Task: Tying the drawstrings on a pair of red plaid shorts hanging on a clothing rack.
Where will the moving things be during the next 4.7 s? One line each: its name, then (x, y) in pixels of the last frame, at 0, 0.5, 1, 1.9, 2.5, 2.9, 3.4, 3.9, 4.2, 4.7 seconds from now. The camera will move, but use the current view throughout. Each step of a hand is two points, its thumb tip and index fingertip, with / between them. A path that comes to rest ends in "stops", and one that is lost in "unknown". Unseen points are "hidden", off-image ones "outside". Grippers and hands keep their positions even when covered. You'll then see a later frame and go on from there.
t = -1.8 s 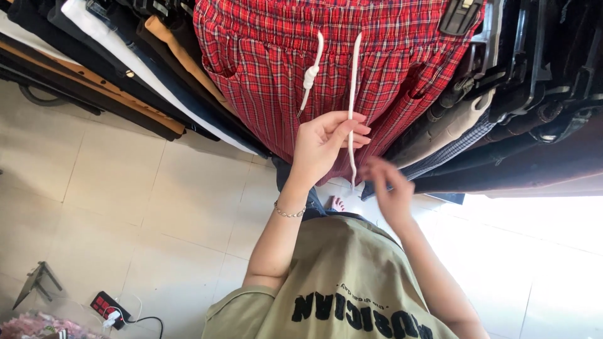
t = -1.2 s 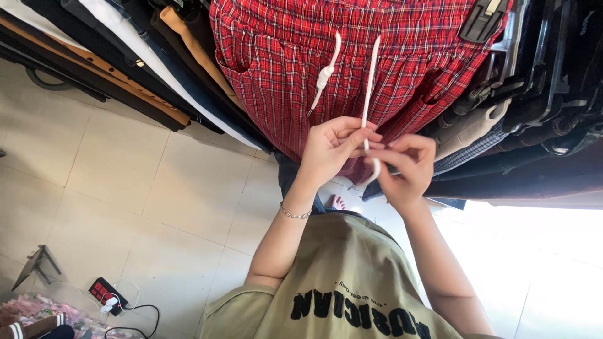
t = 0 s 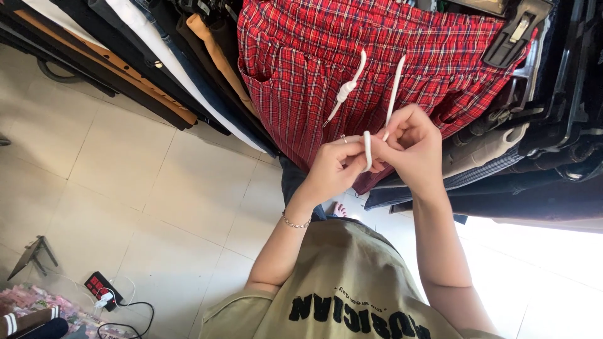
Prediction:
white drawstring end: (369, 141) (384, 137) (397, 139) (386, 148) (373, 148) (372, 155) (356, 144) (371, 162) (378, 167) (374, 160)
left hand: (374, 153)/(382, 153) (375, 150)/(388, 150) (383, 150)/(390, 156) (381, 149)/(389, 135) (367, 143)/(375, 136) (370, 147)/(378, 149) (352, 133)/(362, 136) (375, 150)/(384, 165) (378, 154)/(387, 171) (374, 159)/(377, 167)
right hand: (366, 140)/(386, 133) (374, 133)/(371, 136) (385, 128)/(383, 143) (352, 226)/(350, 231) (338, 286)/(329, 241) (383, 205)/(383, 178) (385, 218)/(388, 219) (456, 114)/(401, 129) (395, 123)/(378, 133) (368, 136)/(353, 152)

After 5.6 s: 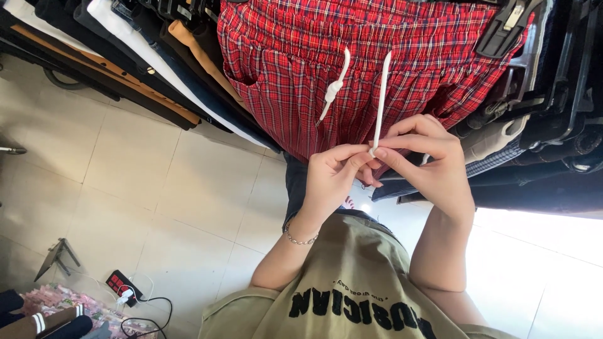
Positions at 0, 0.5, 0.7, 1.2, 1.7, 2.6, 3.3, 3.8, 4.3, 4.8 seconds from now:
left hand: (367, 153)/(378, 148) (370, 153)/(367, 118) (374, 152)/(374, 129) (373, 153)/(374, 141) (366, 149)/(370, 140) (374, 147)/(381, 149) (380, 156)/(376, 148) (374, 148)/(369, 125) (366, 141)/(367, 132) (381, 152)/(389, 156)
right hand: (375, 150)/(374, 144) (374, 146)/(376, 141) (376, 143)/(381, 141) (387, 156)/(385, 150) (367, 151)/(370, 148) (403, 117)/(373, 116) (373, 136)/(364, 144) (374, 135)/(377, 140) (419, 150)/(419, 174) (400, 123)/(380, 150)

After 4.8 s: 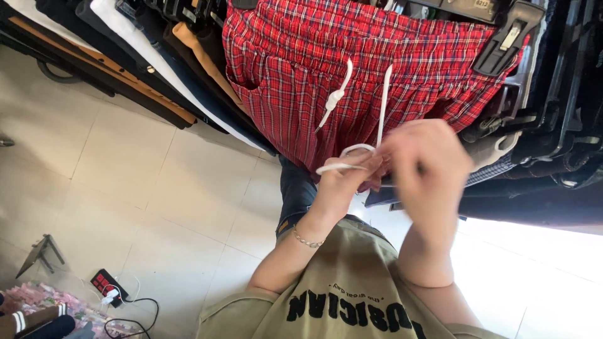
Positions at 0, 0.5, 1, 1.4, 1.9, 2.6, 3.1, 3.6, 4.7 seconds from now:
white drawstring end: (375, 149) (377, 151) (377, 144) (376, 145) (332, 139) (374, 152) (374, 146) (364, 139) (367, 141)
left hand: (379, 160)/(387, 164) (375, 161)/(382, 174) (377, 156)/(375, 146) (372, 152)/(375, 137) (368, 159)/(356, 171) (371, 163)/(378, 174) (374, 155)/(372, 145) (362, 144)/(364, 133) (366, 153)/(377, 155)
right hand: (401, 134)/(380, 159) (378, 143)/(369, 139) (372, 147)/(376, 145) (381, 146)/(382, 145) (335, 164)/(328, 134) (375, 140)/(364, 157) (370, 144)/(376, 142) (400, 152)/(401, 172) (371, 133)/(366, 142)

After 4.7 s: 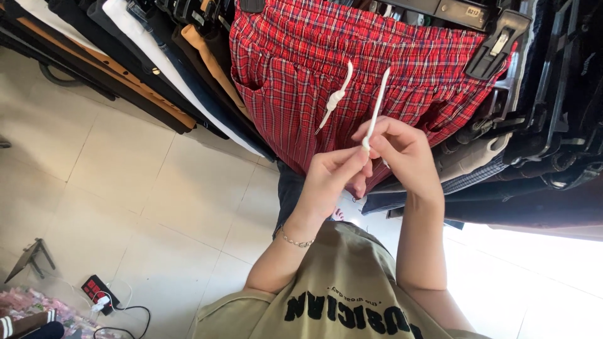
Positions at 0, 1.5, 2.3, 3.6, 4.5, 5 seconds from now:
white drawstring end: (367, 143) (340, 126) (369, 139) (366, 140) (345, 133) (376, 144)
left hand: (366, 155)/(376, 157) (367, 150)/(360, 160) (366, 143)/(372, 152) (362, 148)/(370, 128) (369, 171)/(367, 174) (372, 153)/(386, 163)
right hand: (370, 135)/(365, 144) (342, 145)/(337, 131) (373, 132)/(378, 124) (390, 156)/(385, 151) (354, 154)/(341, 157) (379, 133)/(364, 137)

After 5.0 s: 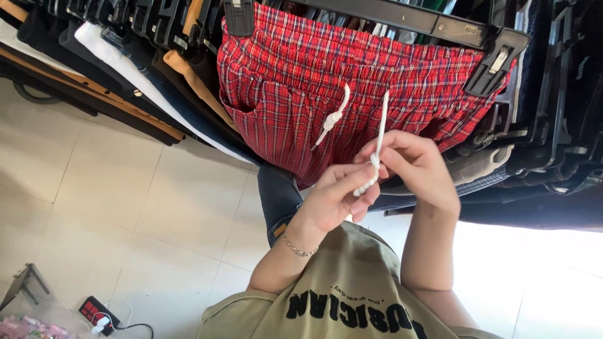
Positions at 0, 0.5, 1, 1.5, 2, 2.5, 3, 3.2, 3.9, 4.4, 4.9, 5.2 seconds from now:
white drawstring end: (375, 160) (374, 155) (373, 154) (324, 152) (377, 156) (377, 154) (376, 150) (369, 148) (378, 150) (381, 148) (373, 158) (375, 163)
left hand: (372, 169)/(386, 178) (369, 163)/(371, 149) (372, 158)/(375, 148) (373, 174)/(372, 178) (381, 162)/(376, 188) (381, 163)/(376, 145) (375, 156)/(379, 144) (367, 155)/(371, 143) (372, 156)/(376, 138) (376, 154)/(378, 140) (370, 161)/(387, 162) (369, 160)/(382, 167)
right hand: (377, 150)/(362, 154) (373, 153)/(378, 148) (379, 154)/(380, 156) (345, 167)/(329, 155) (383, 141)/(358, 137) (375, 147)/(380, 145) (385, 144)/(381, 153) (399, 159)/(392, 171) (409, 159)/(401, 152) (402, 149)/(412, 143) (419, 108)/(394, 140) (376, 156)/(348, 126)

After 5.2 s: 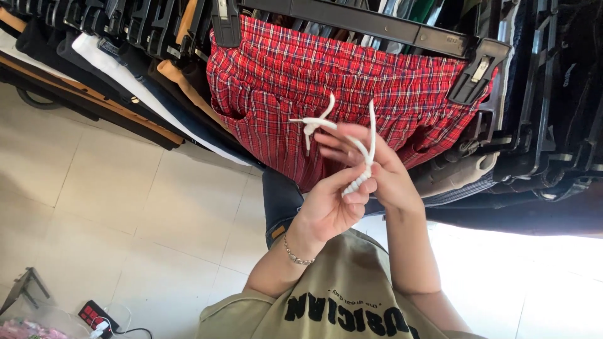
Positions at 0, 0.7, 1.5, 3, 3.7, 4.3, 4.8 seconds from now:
white drawstring end: (367, 167) (369, 155) (372, 154) (359, 150) (365, 145) (371, 144) (361, 150)
left hand: (361, 164)/(374, 172) (362, 164)/(371, 151) (367, 163)/(379, 156) (359, 177)/(362, 145) (359, 154)/(361, 148) (360, 154)/(369, 147) (349, 159)/(358, 151)
right hand: (365, 161)/(338, 131) (411, 185)/(401, 192) (382, 147)/(394, 137) (370, 154)/(372, 145) (367, 141)/(372, 137) (367, 140)/(370, 139) (362, 152)/(362, 150)

